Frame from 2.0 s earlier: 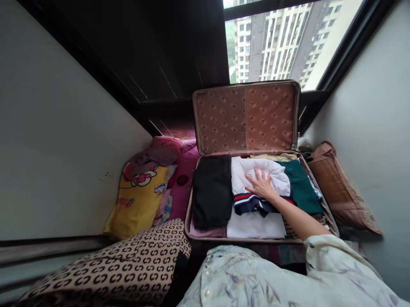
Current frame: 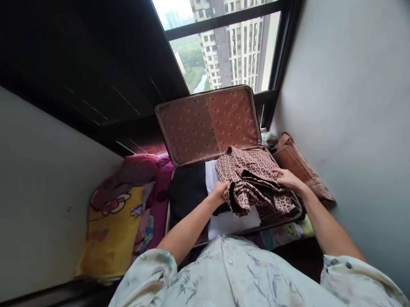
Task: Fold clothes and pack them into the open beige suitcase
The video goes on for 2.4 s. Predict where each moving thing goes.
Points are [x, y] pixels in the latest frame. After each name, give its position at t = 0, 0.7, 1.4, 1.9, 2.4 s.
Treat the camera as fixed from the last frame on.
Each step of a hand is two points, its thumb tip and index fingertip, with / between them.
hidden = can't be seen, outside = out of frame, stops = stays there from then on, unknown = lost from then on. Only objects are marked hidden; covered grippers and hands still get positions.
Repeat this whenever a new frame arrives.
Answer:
beige patterned garment: [253, 181] [254, 187] [249, 183] [250, 184] [226, 188]
left hand: [233, 186]/[231, 179] [243, 183]/[242, 170] [229, 229]/[233, 206] [225, 229]/[225, 213] [127, 273]/[107, 272]
right hand: [274, 184]/[269, 173] [243, 214]/[240, 196] [241, 199]/[236, 185] [239, 201]/[232, 191] [222, 201]/[222, 185]

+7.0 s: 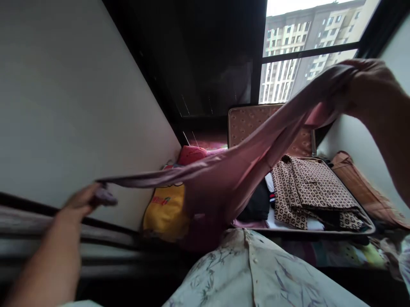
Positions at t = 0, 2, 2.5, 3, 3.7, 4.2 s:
mauve garment: [221, 183] [264, 196] [272, 212] [274, 216] [274, 214] [278, 213]
right hand: [328, 67]/[320, 72] [302, 200]/[301, 201] [299, 225]/[286, 207] [302, 222]/[290, 212] [288, 221]/[279, 210] [263, 216]/[255, 204]

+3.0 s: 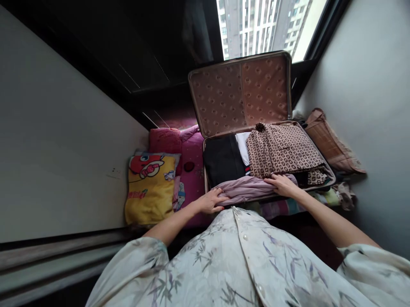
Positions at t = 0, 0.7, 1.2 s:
left hand: [224, 209]/[231, 199] [227, 202]/[236, 187] [202, 193]/[198, 183]
right hand: [275, 188]/[264, 181] [263, 189]/[255, 181] [238, 192]/[228, 182]

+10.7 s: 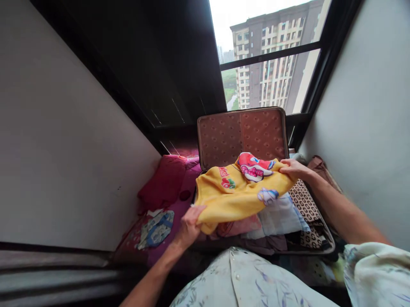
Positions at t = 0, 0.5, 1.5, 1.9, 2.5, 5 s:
yellow cartoon blanket: [243, 189] [246, 180] [246, 202] [245, 203] [247, 204] hidden
suitcase with beige-lined lid: [243, 155] [243, 155] [243, 155] [243, 155] [243, 155] [262, 198]
left hand: [203, 214]/[207, 204] [190, 207]/[201, 197] [231, 187]/[228, 177] stops

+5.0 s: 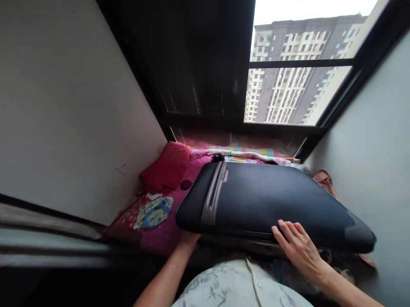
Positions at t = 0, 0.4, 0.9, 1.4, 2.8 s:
suitcase with beige-lined lid: [269, 203] [260, 219] [259, 211] [253, 212] [263, 211]
right hand: [286, 239]/[270, 232] [277, 270]/[266, 261] [270, 256]/[261, 248] [265, 252]/[262, 243] [253, 214]/[250, 200]

